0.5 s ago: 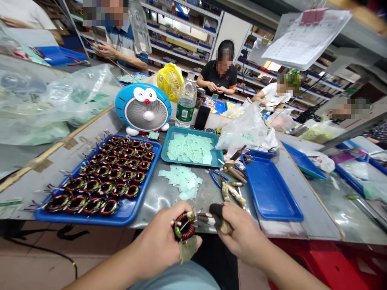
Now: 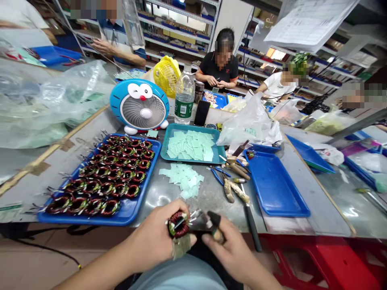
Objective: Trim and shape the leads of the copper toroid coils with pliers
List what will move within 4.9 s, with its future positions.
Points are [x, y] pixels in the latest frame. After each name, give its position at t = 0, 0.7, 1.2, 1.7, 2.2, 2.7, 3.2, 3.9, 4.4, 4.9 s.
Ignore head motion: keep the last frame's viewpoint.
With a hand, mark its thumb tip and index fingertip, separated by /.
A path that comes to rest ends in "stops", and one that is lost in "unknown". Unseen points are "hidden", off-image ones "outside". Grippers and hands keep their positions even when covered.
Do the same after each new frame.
copper toroid coil: [178, 225] [180, 234] [186, 228] [186, 218] [185, 216] [185, 219] [185, 225] [188, 227] [184, 224] [188, 235]
pliers with brown taped handles: [210, 227] [213, 240] [213, 232] [212, 223] [214, 224] [221, 225] [220, 223] [222, 238] [225, 234] [214, 223]
left hand: [192, 242]/[184, 229] [191, 248]/[186, 236] [199, 246]/[191, 233] [200, 235]/[190, 222] [198, 229]/[190, 219] [198, 234]/[189, 222] [200, 237]/[189, 230] [206, 248]/[194, 230] [198, 243]/[190, 224] [200, 265]/[197, 238]
right hand: [208, 237]/[203, 222] [209, 258]/[205, 252] [213, 237]/[209, 237] [217, 225]/[206, 211] [215, 226]/[207, 214] [224, 228]/[213, 211] [226, 226]/[216, 218] [216, 239]/[212, 236] [217, 235]/[214, 225] [222, 222]/[212, 217]

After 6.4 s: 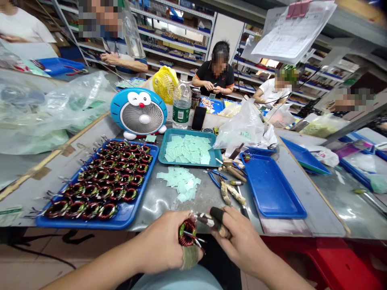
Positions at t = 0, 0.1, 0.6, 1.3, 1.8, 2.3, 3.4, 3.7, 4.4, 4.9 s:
copper toroid coil: [187, 233] [187, 232] [181, 240] [184, 231] [182, 226] [184, 233] [184, 239] [182, 245] [184, 243] [186, 239]
pliers with brown taped handles: [215, 225] [216, 225] [221, 247] [219, 236] [218, 231] [221, 239] [213, 241] [210, 247] [209, 225] [219, 233]
left hand: [198, 255]/[194, 242] [199, 257]/[194, 243] [197, 266]/[191, 244] [202, 257]/[203, 212] [201, 251]/[198, 202] [200, 262]/[195, 235] [202, 266]/[195, 242] [199, 276]/[194, 245] [194, 271]/[194, 251] [200, 264]/[191, 247]
right hand: [217, 229]/[210, 221] [218, 232]/[211, 224] [225, 244]/[215, 229] [225, 233]/[217, 217] [223, 231]/[214, 211] [225, 237]/[215, 219] [213, 242]/[209, 222] [212, 245]/[206, 229] [221, 223]/[207, 211] [223, 234]/[216, 216]

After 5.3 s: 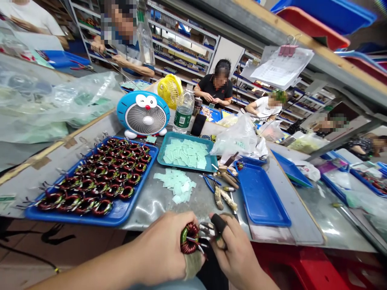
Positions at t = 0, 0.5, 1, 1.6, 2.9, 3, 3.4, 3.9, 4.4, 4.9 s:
copper toroid coil: [190, 238] [189, 253] [194, 240] [193, 238] [190, 249] [189, 255] [180, 239] [185, 245] [184, 254] [188, 249]
pliers with brown taped handles: [216, 234] [220, 255] [220, 240] [217, 244] [220, 252] [221, 256] [212, 247] [209, 234] [215, 242] [217, 236]
left hand: [200, 261]/[191, 245] [198, 283]/[194, 258] [202, 267]/[194, 250] [203, 265]/[196, 247] [203, 284]/[197, 257] [203, 289]/[198, 260] [192, 270]/[188, 248] [194, 281]/[189, 249] [189, 286]/[183, 260] [192, 287]/[186, 258]
right hand: [217, 237]/[210, 217] [220, 262]/[216, 261] [217, 247]/[212, 243] [214, 251]/[213, 250] [218, 253]/[213, 241] [216, 257]/[211, 244] [210, 252]/[207, 236] [214, 236]/[207, 230] [222, 246]/[221, 248] [217, 242]/[213, 239]

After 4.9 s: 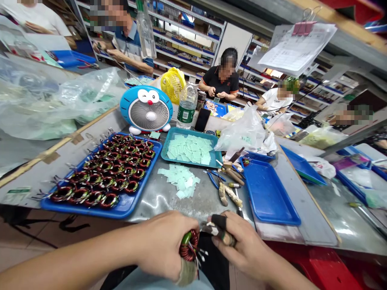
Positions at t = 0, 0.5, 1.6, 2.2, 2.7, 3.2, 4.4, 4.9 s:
copper toroid coil: [189, 245] [198, 242] [204, 257] [193, 248] [182, 203] [180, 206] [222, 199] [252, 158]
pliers with brown taped handles: [220, 233] [221, 235] [237, 263] [216, 249] [213, 228] [206, 204] [237, 199] [264, 163]
left hand: [192, 283]/[187, 254] [202, 281]/[193, 250] outside/[206, 268] [204, 286]/[200, 256] [186, 208]/[184, 185] [185, 211]/[185, 194] unknown
right hand: [220, 239]/[215, 235] [224, 242]/[220, 241] [239, 262]/[230, 245] [209, 253]/[204, 238] [208, 230]/[206, 217] [200, 206]/[198, 195] [235, 201]/[229, 192] [261, 156]/[258, 159]

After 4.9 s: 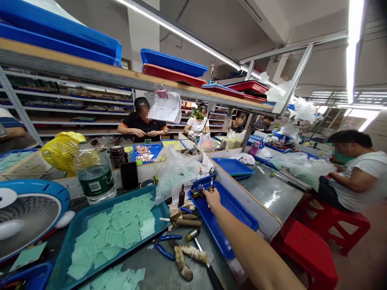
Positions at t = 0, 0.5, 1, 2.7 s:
pliers with brown taped handles: [212, 189] [215, 187] outside outside
right hand: [206, 185]/[206, 188] [209, 189]/[210, 191] outside outside

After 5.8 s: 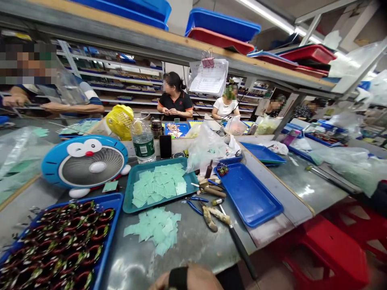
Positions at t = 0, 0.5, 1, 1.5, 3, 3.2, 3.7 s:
pliers with brown taped handles: hidden [205, 239] [210, 251] [210, 251] hidden hidden hidden
copper toroid coil: hidden hidden hidden [129, 282] outside outside outside
pliers with cream wrapped handles: [213, 216] [213, 216] [211, 212] [229, 215] [169, 266] [169, 267] [175, 266]

